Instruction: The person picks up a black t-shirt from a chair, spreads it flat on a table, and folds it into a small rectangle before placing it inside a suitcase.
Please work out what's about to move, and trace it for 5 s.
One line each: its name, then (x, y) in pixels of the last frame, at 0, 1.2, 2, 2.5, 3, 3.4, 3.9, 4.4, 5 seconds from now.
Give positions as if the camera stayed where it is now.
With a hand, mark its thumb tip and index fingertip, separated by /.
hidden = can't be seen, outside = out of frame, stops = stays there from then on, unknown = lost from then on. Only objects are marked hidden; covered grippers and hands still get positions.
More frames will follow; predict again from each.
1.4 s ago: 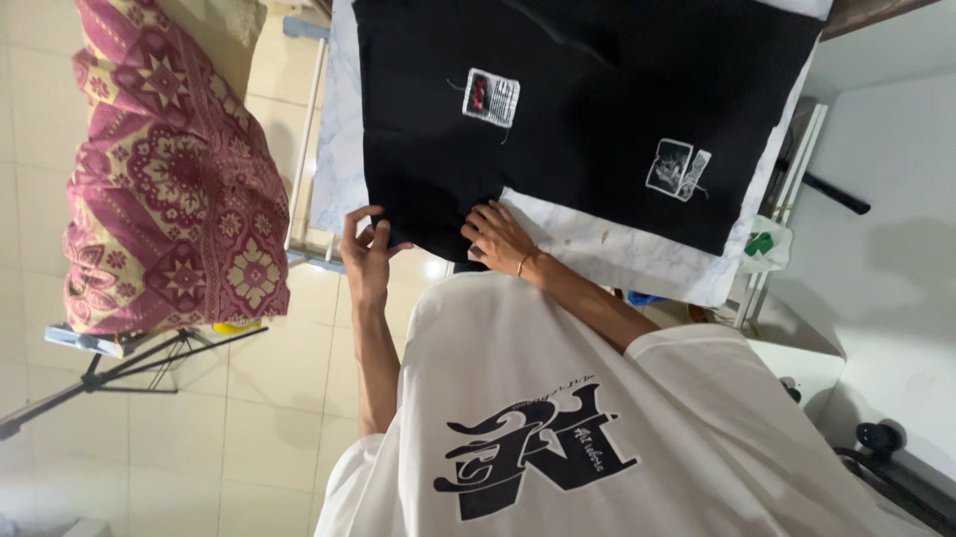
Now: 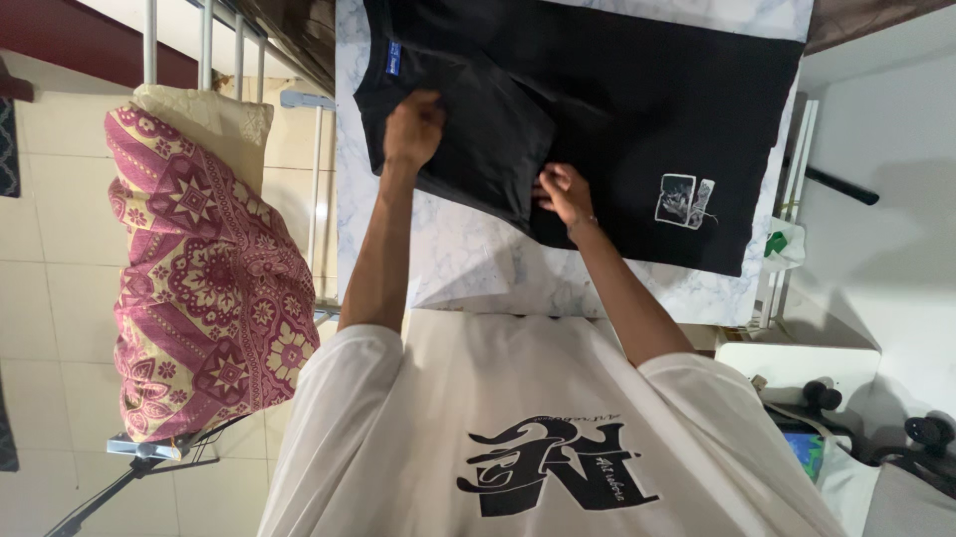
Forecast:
black t-shirt: (575, 127) (560, 114) (568, 116) stops
left hand: (437, 112)/(433, 93) (401, 180)/(384, 157) (423, 214)/(397, 190) (423, 210)/(399, 188) (423, 211)/(399, 187) (425, 210)/(401, 186) (424, 212)/(401, 187) (457, 156)/(432, 127) (425, 131)/(389, 109)
right hand: (544, 174)/(545, 167) (515, 222)/(524, 222) (438, 165)/(417, 131) (472, 165)/(455, 132) (449, 172)/(427, 141) (457, 200)/(437, 166) (514, 184)/(509, 148) (501, 197)/(482, 172) (556, 190)/(566, 154)

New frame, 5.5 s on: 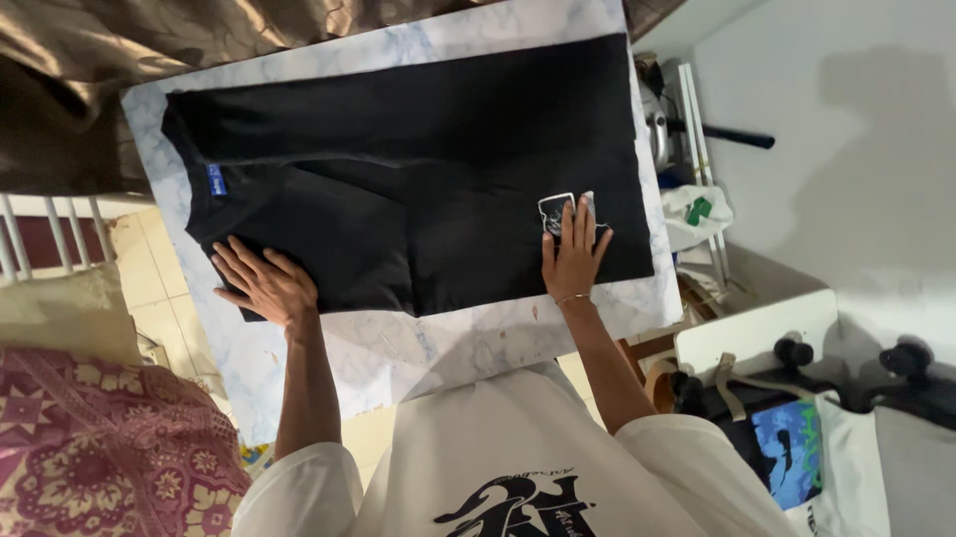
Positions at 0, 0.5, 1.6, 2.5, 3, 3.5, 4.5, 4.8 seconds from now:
black t-shirt: (418, 182) (418, 182) (418, 183) (417, 209) (417, 183) (419, 172) stops
left hand: (269, 249)/(232, 238) (272, 252)/(243, 235) (264, 306)/(251, 318) (266, 354)/(267, 334) (233, 293)/(211, 280) (233, 269)/(228, 259) (229, 270)/(220, 278) (233, 279)/(221, 287)
right hand: (548, 232)/(570, 202) (546, 195)/(564, 164) (636, 268)/(654, 269) (662, 299)/(656, 280) (662, 199)/(667, 196) (638, 175)/(639, 171) (640, 196)/(647, 189) (640, 210)/(644, 199)

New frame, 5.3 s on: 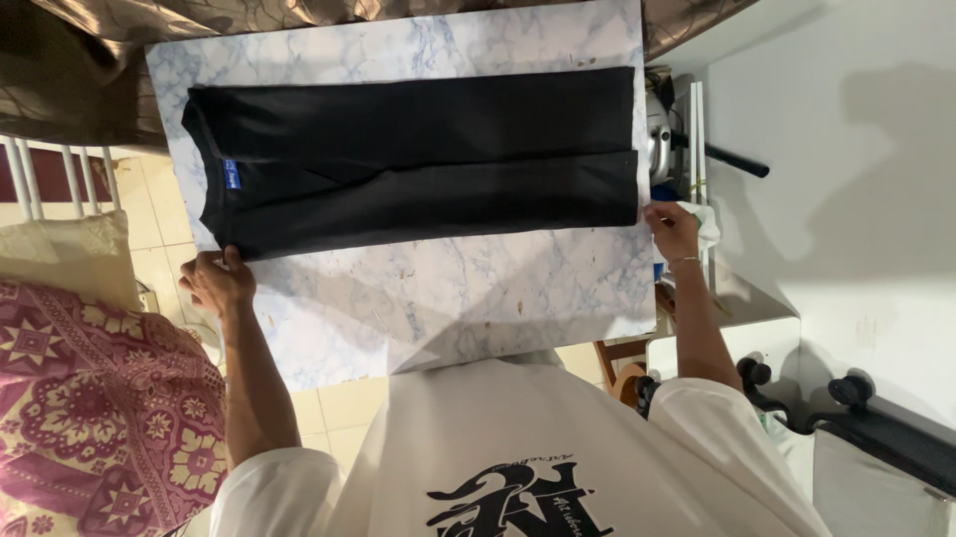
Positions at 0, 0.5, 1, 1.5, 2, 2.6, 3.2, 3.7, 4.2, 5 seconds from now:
left hand: (232, 250)/(223, 258) (273, 222)/(256, 191) (272, 218)/(260, 204) (439, 209)/(428, 174) (324, 239)/(294, 209) (285, 225)/(243, 203) (363, 196)/(338, 169) (367, 193)/(342, 166) (413, 209)/(412, 176) (513, 229)/(521, 197)
right hand: (646, 211)/(645, 207) (630, 172)/(637, 170) (629, 153)/(640, 152) (488, 208)/(474, 181) (425, 236)/(395, 219) (404, 244)/(371, 224) (496, 221)/(479, 192) (577, 211)/(575, 178) (623, 195)/(643, 177) (622, 213)/(622, 212)

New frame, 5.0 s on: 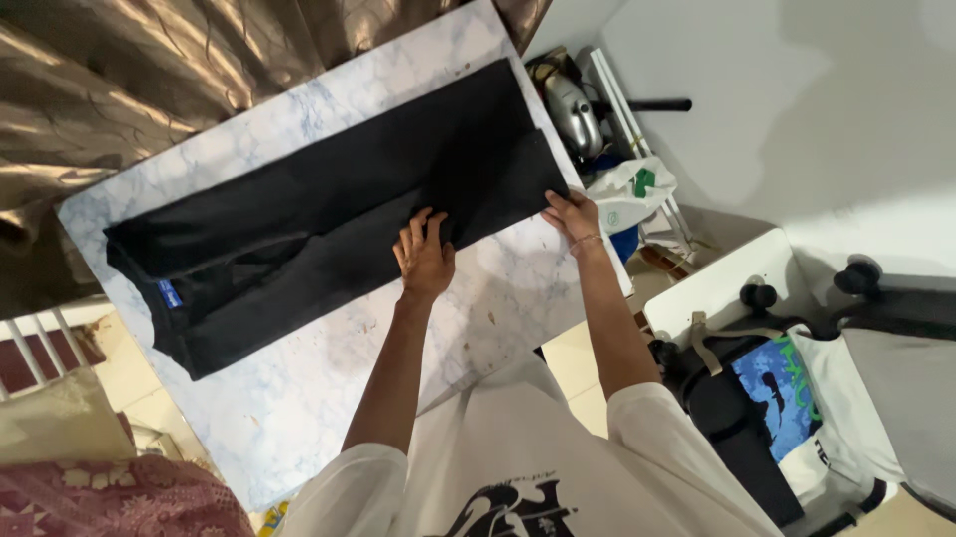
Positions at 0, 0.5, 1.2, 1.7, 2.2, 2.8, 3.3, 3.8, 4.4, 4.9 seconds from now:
black t-shirt: (347, 216) (339, 214) (333, 217) (324, 221) (302, 229) (271, 243) (253, 251) (231, 267) (242, 256) (240, 264)
left hand: (449, 247)/(443, 214) (476, 161)/(482, 164) (484, 156)/(482, 165) (458, 154)/(462, 164) (427, 180)/(415, 161) (312, 231)/(334, 272) (230, 268)/(262, 277) (162, 294)/(192, 291) (160, 329)/(162, 336) (158, 350)/(159, 359)
right hand: (550, 194)/(552, 193) (521, 180)/(526, 159) (529, 88)/(500, 57) (498, 73)/(495, 72) (402, 105)/(393, 96) (275, 162)/(244, 146) (184, 186)/(185, 179) (135, 202)/(141, 199) (145, 219)/(150, 212) (158, 220)/(165, 204)

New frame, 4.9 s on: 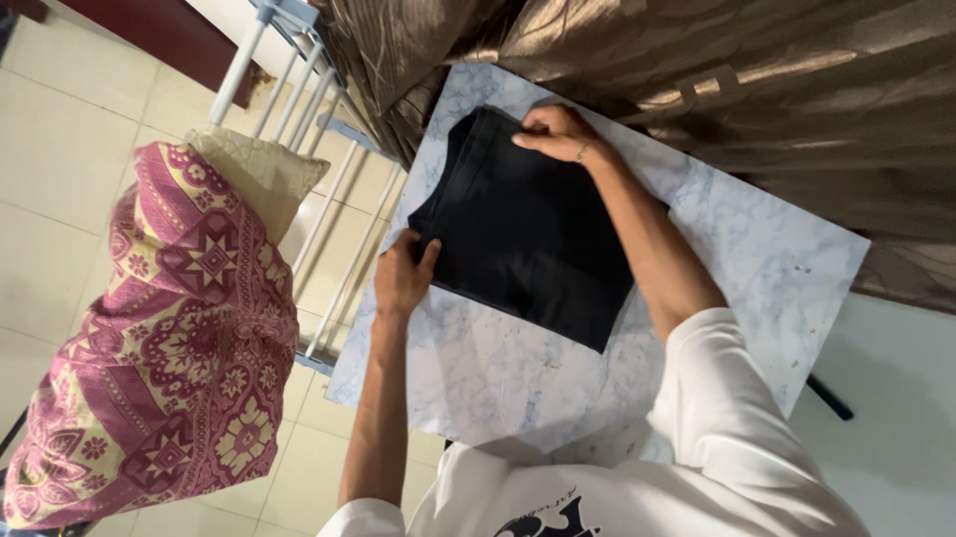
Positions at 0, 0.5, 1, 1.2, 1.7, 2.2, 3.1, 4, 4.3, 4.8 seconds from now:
black t-shirt: (530, 231) (530, 227) (537, 234) (553, 242) (614, 291) (618, 315) stops
left hand: (437, 242)/(420, 243) (429, 266)/(422, 274) (434, 273)/(416, 277) (485, 285)/(473, 295) (553, 300)/(540, 302) (536, 382)/(520, 380) (535, 395)/(527, 375) (597, 400)/(602, 367) (586, 344)/(582, 322) (593, 343)/(576, 321)
right hand: (516, 142)/(525, 132) (644, 214)/(653, 203) (668, 234)/(672, 221) (680, 273)/(687, 266) (681, 393)/(682, 398) (656, 435)/(654, 432) (663, 436)/(682, 423) (602, 411)/(608, 377) stops

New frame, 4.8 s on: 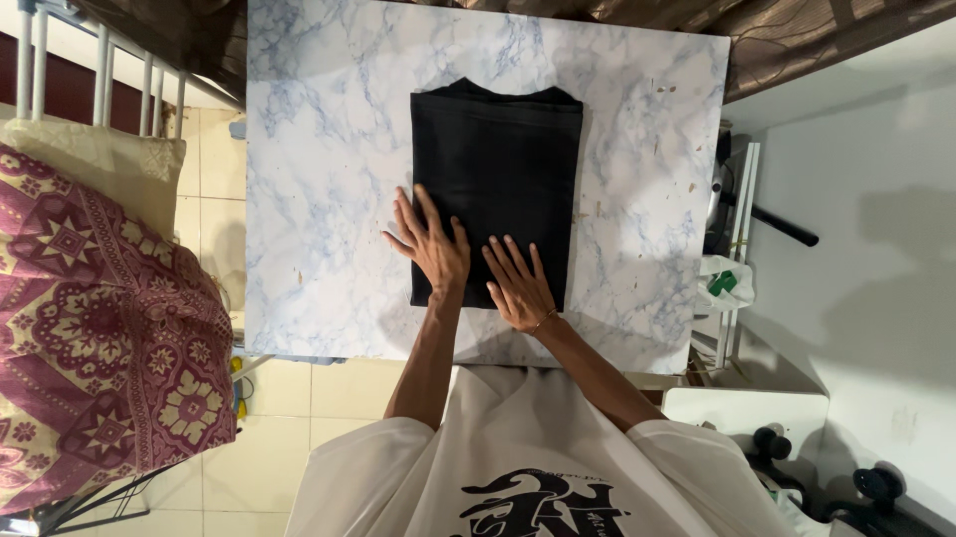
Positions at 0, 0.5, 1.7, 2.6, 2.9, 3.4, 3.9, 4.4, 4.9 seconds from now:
left hand: (455, 219)/(430, 202) (446, 239)/(443, 212) (444, 243)/(441, 216) (447, 236)/(442, 213) stops
right hand: (490, 283)/(487, 249) (485, 276)/(477, 239) (443, 165)/(422, 128) (500, 221)/(490, 183) (520, 156)/(509, 120) (524, 200)/(520, 160) (531, 179)/(527, 138) (527, 175)/(524, 136) (561, 147)/(570, 118)

